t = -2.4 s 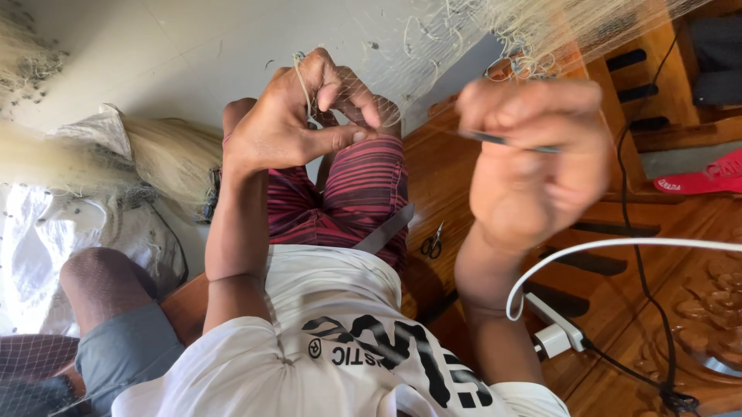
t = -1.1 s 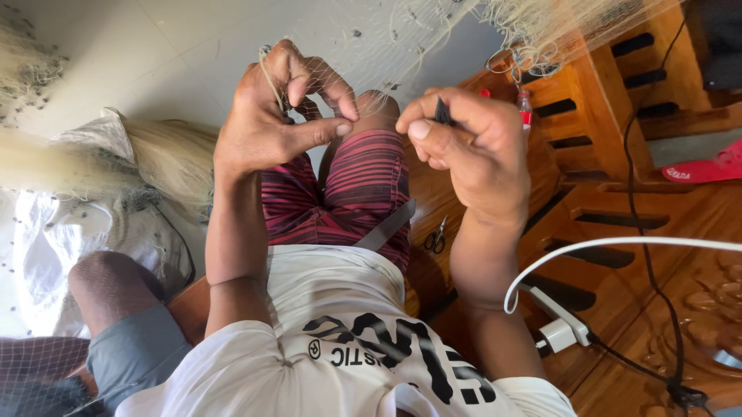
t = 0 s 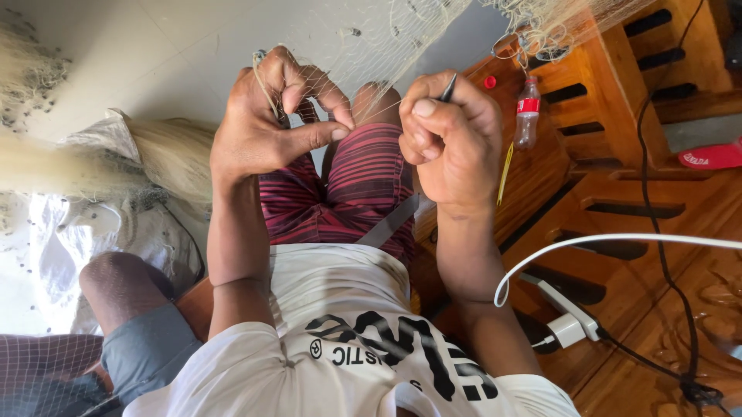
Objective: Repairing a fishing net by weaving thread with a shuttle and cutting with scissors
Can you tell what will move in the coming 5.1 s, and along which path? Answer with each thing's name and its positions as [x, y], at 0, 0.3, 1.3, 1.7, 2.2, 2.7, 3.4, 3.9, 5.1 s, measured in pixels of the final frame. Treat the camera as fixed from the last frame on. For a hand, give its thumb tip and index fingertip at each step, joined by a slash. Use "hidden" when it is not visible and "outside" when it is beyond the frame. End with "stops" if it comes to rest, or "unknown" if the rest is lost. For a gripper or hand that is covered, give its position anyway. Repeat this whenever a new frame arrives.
dark netting shuttle: [446, 95] [447, 98] [386, 107] [359, 111] [328, 121] [318, 195] [332, 147] [345, 103] [341, 108]
pale nylon fishing net: [373, 60] [371, 59] [336, 44] [325, 40] [337, 47] [332, 36] [327, 37] [324, 39] [318, 47]
left hand: [353, 125]/[288, 104] [351, 123]/[285, 102] [324, 110]/[251, 99] [318, 110]/[243, 95] [331, 110]/[271, 99] [319, 93]/[252, 83] [316, 99]/[249, 83] [306, 105]/[240, 84] [315, 112]/[239, 96]
right hand: [417, 106]/[408, 107] [418, 113]/[407, 112] [381, 139]/[378, 116] [370, 108]/[363, 98] [344, 130]/[339, 113] [303, 223]/[300, 229] [422, 165]/[401, 155] [363, 93]/[345, 92] [359, 99]/[342, 96]

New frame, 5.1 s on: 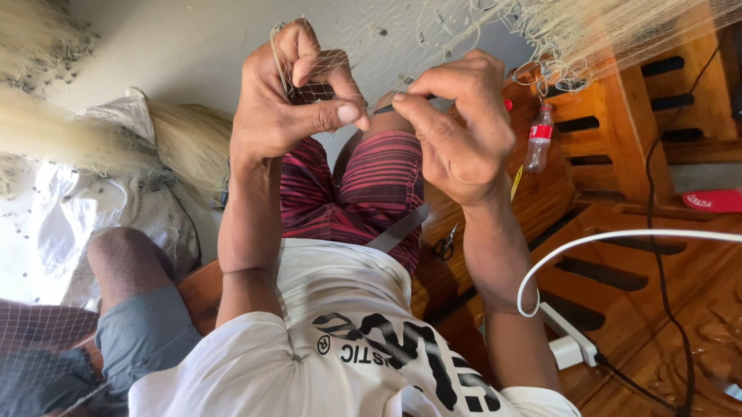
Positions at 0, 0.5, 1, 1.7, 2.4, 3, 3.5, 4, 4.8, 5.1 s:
dark netting shuttle: [394, 107] [389, 115] [393, 109] [390, 115] [383, 116] [366, 130] [426, 126] [431, 117] [396, 165] [403, 169]
left hand: [366, 107]/[297, 84] [365, 110]/[303, 83] [365, 113]/[300, 82] [363, 114]/[300, 84] [376, 105]/[313, 85] [372, 94]/[318, 81] [354, 87]/[308, 72] [357, 96]/[301, 74] [362, 104]/[299, 74] [367, 106]/[303, 74]
right hand: [413, 100]/[397, 96] [401, 112]/[397, 103] [411, 104]/[401, 100] [408, 107]/[399, 103] [396, 115]/[394, 109] [338, 174]/[324, 174] [408, 119]/[411, 102] [404, 119]/[404, 127] [369, 158]/[362, 158] [380, 166]/[374, 165]

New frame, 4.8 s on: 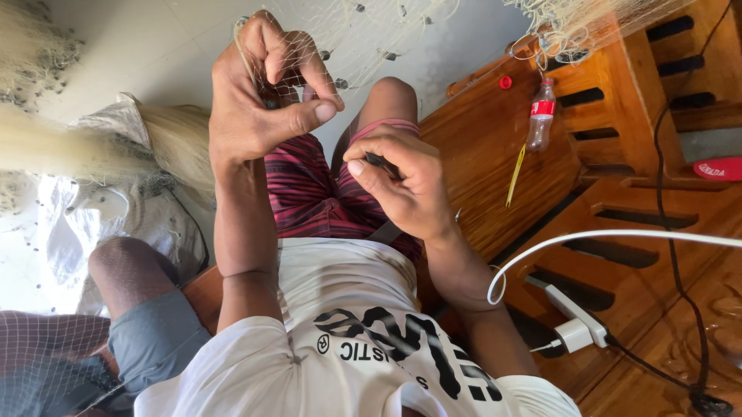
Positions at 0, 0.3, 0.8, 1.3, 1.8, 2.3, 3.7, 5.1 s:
dark netting shuttle: [383, 164] [390, 168] [446, 168] [475, 143] [492, 177] [464, 183] [448, 186] [417, 65]
pale nylon fishing net: [343, 32] [344, 33] [352, 32] [354, 24] [359, 25] [336, 13] outside [351, 18]
left hand: [340, 104]/[271, 78] [347, 105]/[275, 78] [357, 111]/[283, 92] [295, 65]/[272, 68] [330, 90]/[278, 76] [333, 53]/[267, 57] [328, 43]/[265, 48] [332, 54]/[280, 61]
right hand: [353, 160]/[347, 159] [365, 167]/[360, 166] [414, 173]/[415, 168] [457, 149]/[476, 101] [499, 177]/[513, 146] [452, 190]/[460, 162] [451, 192]/[438, 186] [431, 60]/[414, 42]

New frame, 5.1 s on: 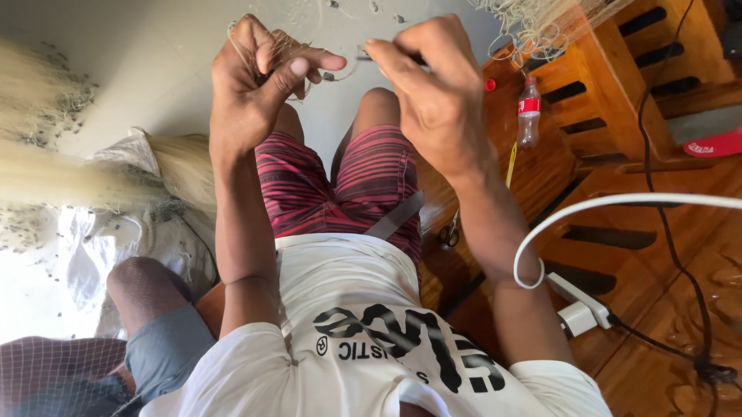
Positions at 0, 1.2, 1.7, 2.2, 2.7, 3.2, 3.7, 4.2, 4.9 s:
dark netting shuttle: [377, 57] [338, 129] [363, 109] [389, 90] [457, 136] [480, 180] [497, 213] hidden hidden
pale nylon fishing net: [319, 25] [336, 37] [346, 37] [340, 41] [335, 37] [335, 40] [334, 42] [346, 52] [354, 61]
left hand: [306, 58]/[261, 67] [326, 87]/[285, 92] [341, 118]/[286, 89] [339, 92]/[283, 95] [335, 83]/[279, 84] [332, 84]/[283, 87] [333, 91]/[287, 92] [343, 102]/[294, 102] [342, 114]/[294, 117]
right hand: [388, 51]/[371, 37] [320, 124]/[329, 115] [245, 288]/[221, 286] [397, 95]/[392, 81] [449, 152]/[444, 141] [417, 153]/[415, 143] [480, 224]/[469, 219] [363, 256]/[352, 263] [346, 243]/[335, 247]

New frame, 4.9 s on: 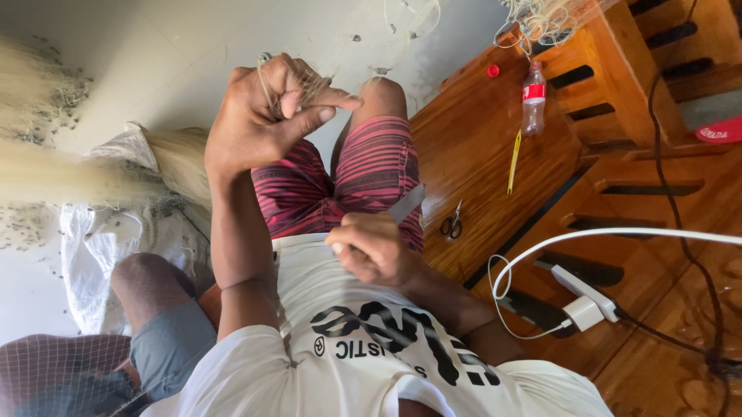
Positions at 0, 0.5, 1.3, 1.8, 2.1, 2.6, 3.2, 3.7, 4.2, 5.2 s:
dark netting shuttle: hidden hidden [371, 93] [355, 98] [361, 95] [368, 94] [351, 101] hidden hidden [369, 94]
pale nylon fishing net: [342, 52] [340, 39] [318, 43] [315, 48] [322, 51] [328, 51] [329, 52] [326, 49] [313, 45] [296, 39]
left hand: [332, 108]/[281, 113] [314, 140]/[275, 96] [317, 89]/[258, 95] [323, 94]/[268, 99] [323, 96]/[273, 99] [324, 97]/[273, 102] [332, 97]/[282, 99] [329, 89]/[277, 96] [317, 91]/[260, 95] [301, 84]/[243, 96]
right hand: [340, 240]/[329, 244] [282, 228]/[267, 211] [390, 94]/[376, 80] [375, 97]/[362, 83] [383, 97]/[372, 88] [387, 97]/[380, 88] [362, 113]/[363, 94] [358, 242]/[343, 219] [399, 96]/[391, 83] [380, 80]/[370, 89]

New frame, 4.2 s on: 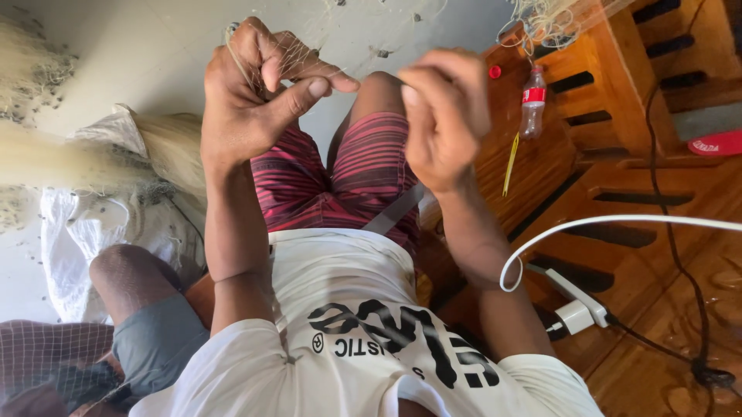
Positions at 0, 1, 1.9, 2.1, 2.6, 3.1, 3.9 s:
dark netting shuttle: hidden [387, 85] [367, 70] [366, 70] [364, 77] [340, 95] [384, 159]
pale nylon fishing net: [327, 29] [310, 21] [311, 30] [308, 28] [311, 31] [318, 38] [314, 38]
left hand: [328, 78]/[269, 79] [313, 70]/[250, 79] [321, 77]/[258, 83] [321, 78]/[258, 84] [322, 80]/[259, 86] [329, 84]/[268, 87] [314, 78]/[262, 85]
right hand: [416, 88]/[407, 74] [401, 70]/[387, 79] [381, 68]/[378, 60] [380, 66]/[377, 60] [378, 77]/[377, 65] [353, 106]/[355, 84] [361, 156]/[360, 146]

